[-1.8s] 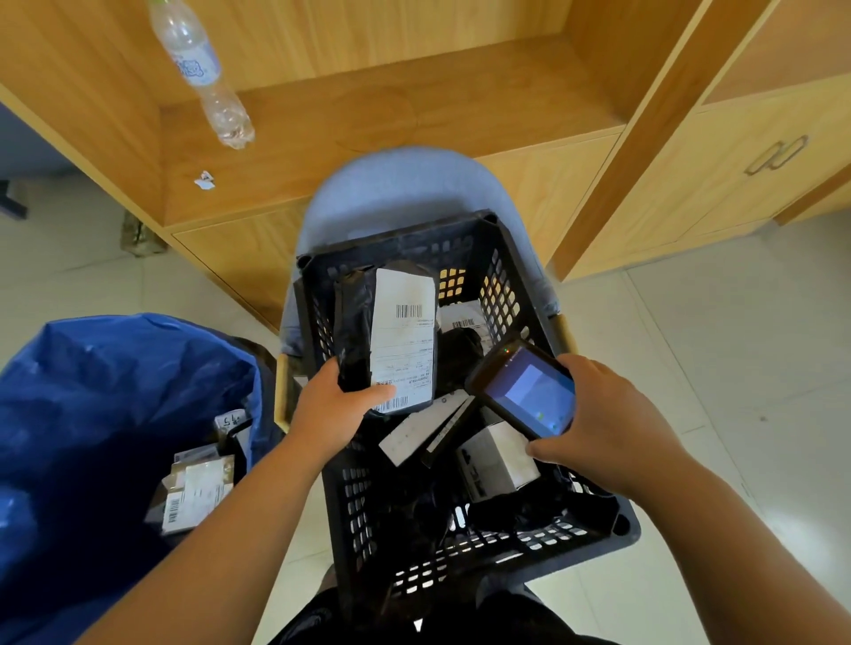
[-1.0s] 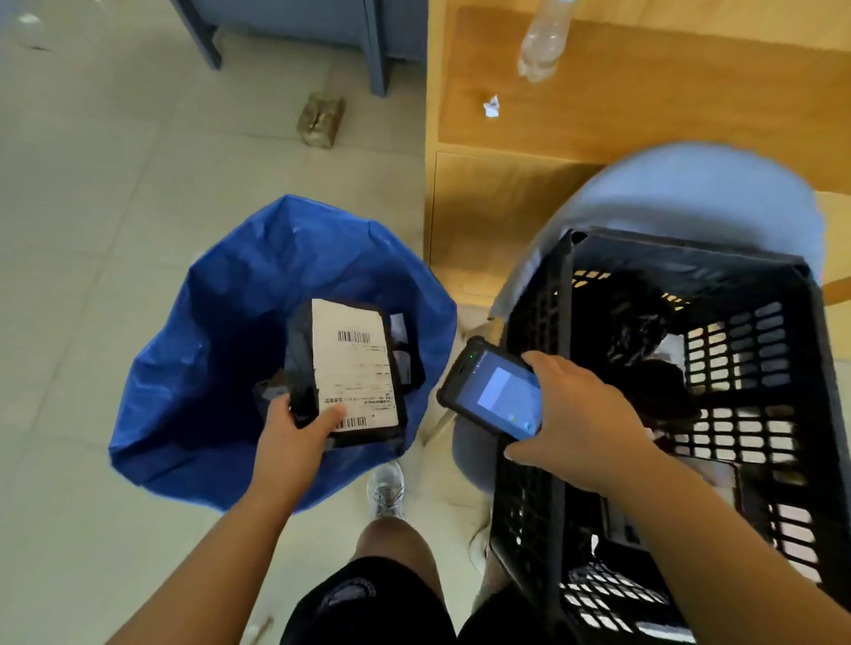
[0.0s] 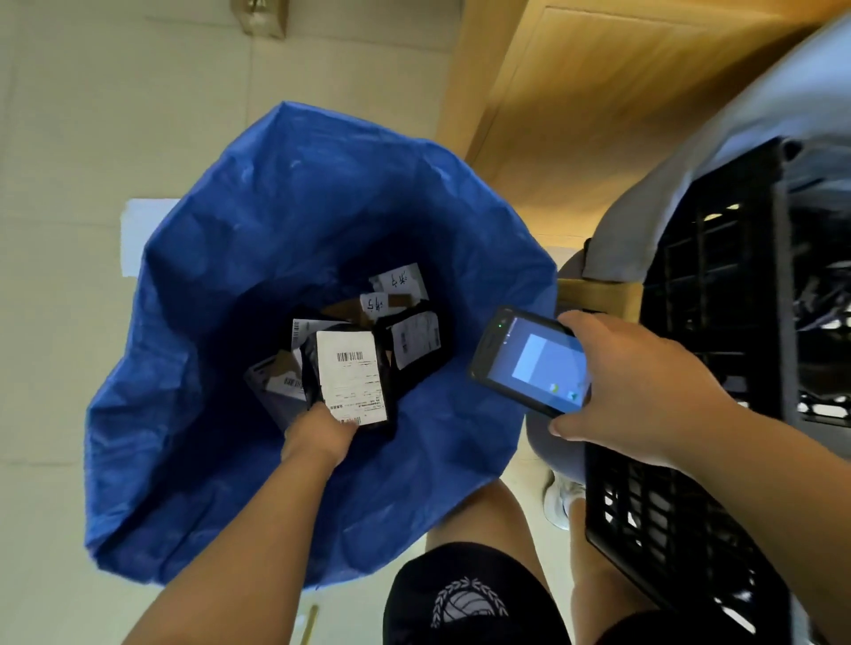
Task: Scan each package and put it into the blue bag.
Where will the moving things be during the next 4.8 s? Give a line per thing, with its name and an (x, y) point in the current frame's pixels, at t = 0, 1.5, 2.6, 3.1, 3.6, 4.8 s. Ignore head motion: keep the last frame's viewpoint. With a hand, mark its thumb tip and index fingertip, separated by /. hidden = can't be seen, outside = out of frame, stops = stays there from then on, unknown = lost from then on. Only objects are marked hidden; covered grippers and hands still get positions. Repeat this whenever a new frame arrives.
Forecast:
handheld barcode scanner: (535, 362) outside outside outside outside outside
flat black package with wide white label: (348, 380) (320, 372) stops
black poly mailer with long white label: (824, 293) (754, 260) (822, 384) (830, 373) outside (564, 495)
left hand: (352, 419)/(330, 415) (770, 319)/(754, 257) outside/(775, 332) outside/(819, 357) outside (547, 498)/(525, 484)
right hand: (546, 423)/(552, 329) outside outside outside outside outside

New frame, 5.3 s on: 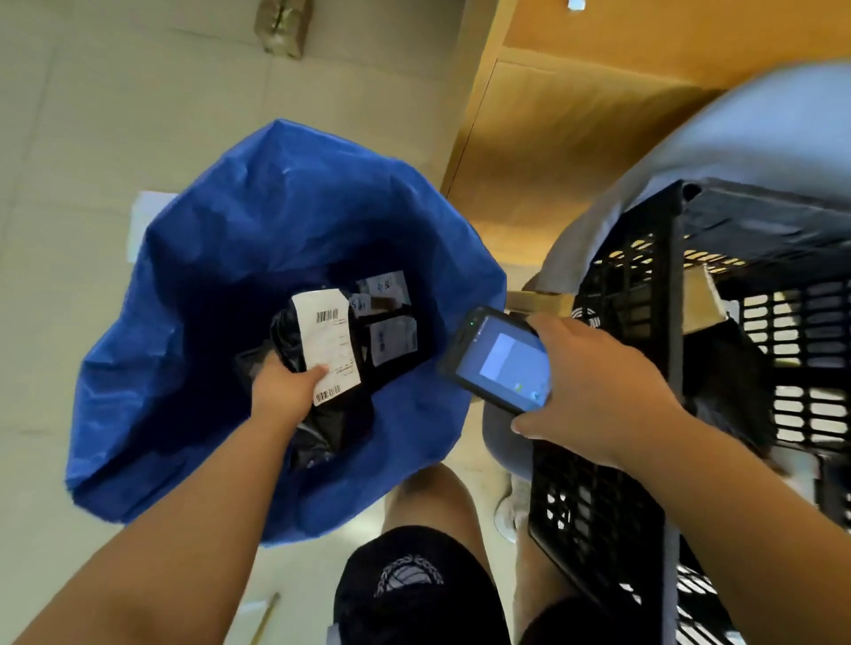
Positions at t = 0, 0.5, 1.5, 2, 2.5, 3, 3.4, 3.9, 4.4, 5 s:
handheld barcode scanner: (500, 362) (482, 357) outside outside outside outside outside outside outside outside
black poly mailer with long white label: (319, 366) (347, 357) (319, 364) stops
small brown cardboard box: (701, 299) (701, 299) (701, 299) (697, 298) (695, 297) (784, 433) (763, 444) (757, 382) (740, 354) (665, 365)
left hand: (325, 368)/(300, 354) (339, 362)/(319, 356) (741, 375)/(723, 360) (729, 340)/(704, 279) (732, 343)/(705, 269) (816, 508)/(809, 403) (813, 442)/(776, 436) (842, 445)/(793, 374) outside/(770, 334) (806, 446)/(676, 367)
right hand: (508, 420)/(524, 335) (480, 407)/(501, 329) outside outside outside outside outside outside outside outside

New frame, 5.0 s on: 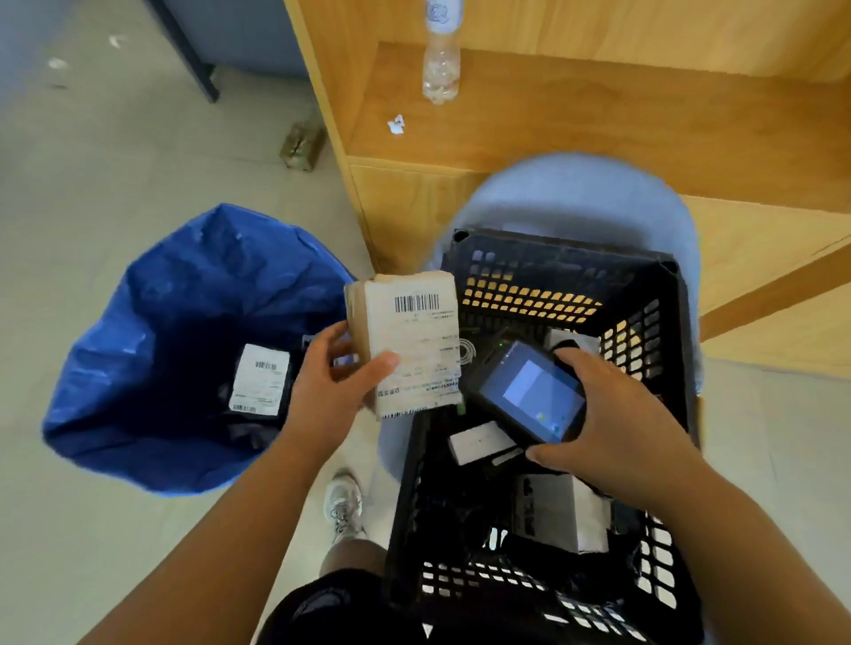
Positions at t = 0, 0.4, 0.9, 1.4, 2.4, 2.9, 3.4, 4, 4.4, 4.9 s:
handheld barcode scanner: (527, 391) (352, 363) (313, 347) (315, 348) (663, 516) (717, 524) (717, 521) (688, 501) stops
small brown cardboard box: (404, 342) (233, 384) (262, 382) (329, 370) stops
bulky black wrapped package with label: (566, 388) (566, 388) (566, 388) (566, 388) (566, 388) (566, 399) (565, 396) (546, 431) (543, 438) (533, 442)
left hand: (392, 358)/(360, 324) (218, 388)/(194, 384) (255, 379)/(231, 375) (261, 398)/(256, 398) (520, 451)/(514, 432) (547, 405)/(505, 387) (553, 408)/(522, 379) (528, 463)/(513, 438) (533, 438)/(510, 409) (525, 446)/(504, 425)
right hand: (521, 455)/(548, 347) (345, 413)/(375, 333) (302, 384)/(330, 329) (298, 390)/(334, 333) (642, 578)/(696, 511) (693, 573)/(745, 523) (694, 568)/(743, 512) (668, 551)/(715, 494) (659, 551)/(709, 496) (666, 548)/(715, 491)

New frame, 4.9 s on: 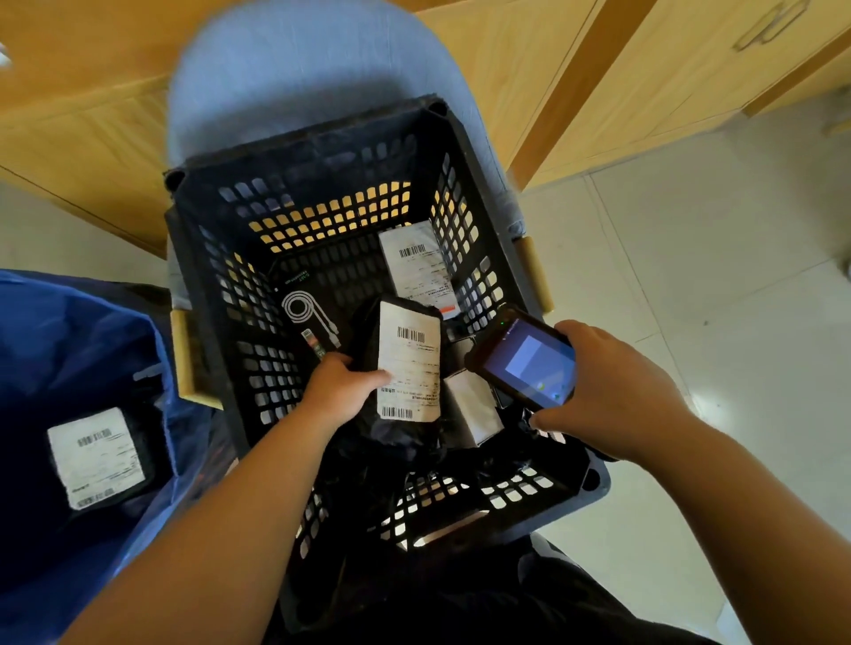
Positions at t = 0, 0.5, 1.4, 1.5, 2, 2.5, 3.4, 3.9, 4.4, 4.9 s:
handheld barcode scanner: (525, 360) (467, 335) (344, 340) (290, 356) (73, 419) (75, 406) (286, 381) (503, 379) (519, 345) (519, 337)
bulky black wrapped package with label: (399, 366) (322, 316) (174, 381) (118, 418) (5, 504) (122, 450) stops
white box with blue logo: (368, 383) (368, 383) (368, 383) (368, 383) (368, 383) (368, 383) (368, 383) (368, 383) (389, 357) (365, 332)
left hand: (387, 378)/(363, 365) (313, 342)/(282, 328) (131, 402)/(108, 399) (65, 440)/(36, 442) outside (91, 481)/(95, 469) (96, 397)/(94, 380) (364, 392)/(346, 362) (379, 394)/(358, 358) (358, 343)/(340, 332)
right hand: (523, 416)/(548, 333) (476, 402)/(493, 299) (358, 418)/(358, 293) (307, 430)/(303, 305) (87, 484)/(95, 371) (83, 459)/(85, 371) (273, 465)/(312, 345) (501, 438)/(531, 354) (519, 396)/(540, 321) (519, 391)/(539, 318)

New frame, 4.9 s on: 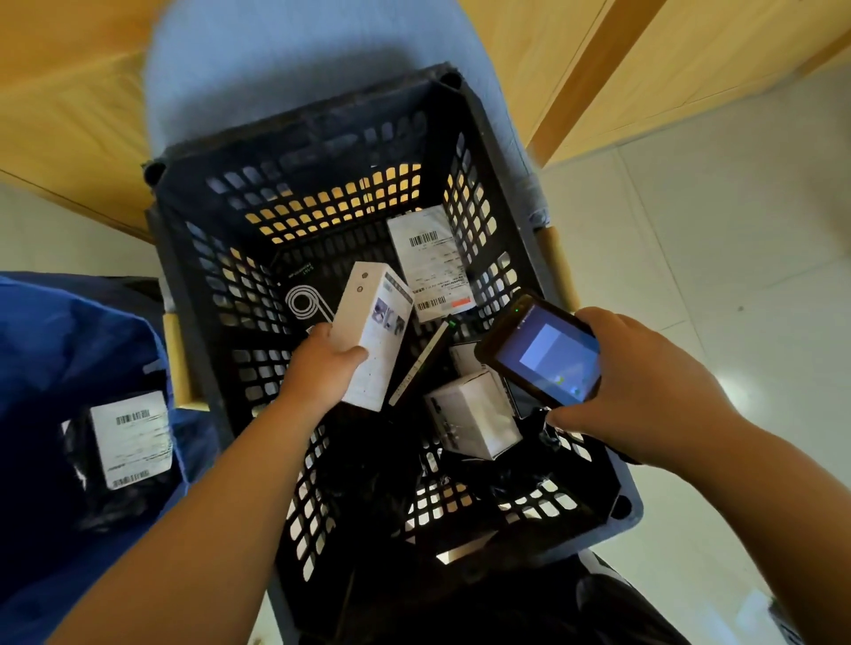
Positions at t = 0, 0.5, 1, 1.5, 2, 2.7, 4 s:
handheld barcode scanner: (543, 351) (541, 355) (505, 350) (510, 360) (501, 361) (428, 373) (47, 455)
white box with blue logo: (371, 334) (380, 327) (378, 338) (402, 353) (324, 297) (262, 308) (164, 433)
left hand: (363, 346)/(344, 333) (393, 350)/(374, 336) (386, 348)/(338, 321) (395, 366)/(364, 344) (330, 335)/(303, 319) (246, 360)/(205, 341) (104, 485)/(103, 465)
right hand: (542, 415)/(566, 328) (538, 414)/(563, 331) (505, 403)/(525, 310) (509, 415)/(533, 332) (506, 426)/(532, 328) (436, 458)/(455, 348) (51, 516)/(66, 436)

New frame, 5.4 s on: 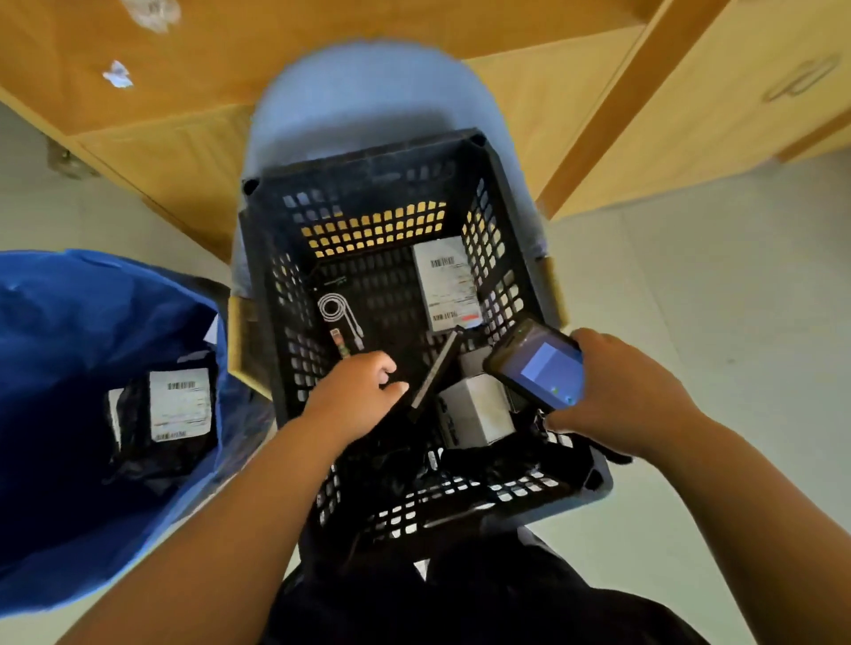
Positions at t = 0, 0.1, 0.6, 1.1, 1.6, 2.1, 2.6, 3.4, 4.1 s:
handheld barcode scanner: (540, 366) (554, 373) (585, 407) (564, 414) (537, 380) (514, 328) (484, 312) (132, 394) (102, 404)
white box with handwriting and red-marked label: (475, 412) (475, 412) (482, 412) (433, 435) (412, 353) (346, 263) (320, 270) (59, 482) (131, 475)
left hand: (405, 380)/(395, 365) (422, 400)/(409, 380) (489, 414)/(485, 368) (436, 410)/(419, 397) (388, 386)/(382, 376) (348, 332)/(305, 298) (321, 330)/(283, 303) (47, 510)/(17, 509) (76, 502)/(81, 472)
right hand: (537, 423)/(567, 356) (550, 430)/(578, 364) (579, 460)/(605, 394) (556, 466)/(586, 394) (531, 434)/(564, 353) (517, 394)/(543, 313) (487, 380)/(509, 291) (141, 452)/(152, 355) (100, 453)/(124, 381)

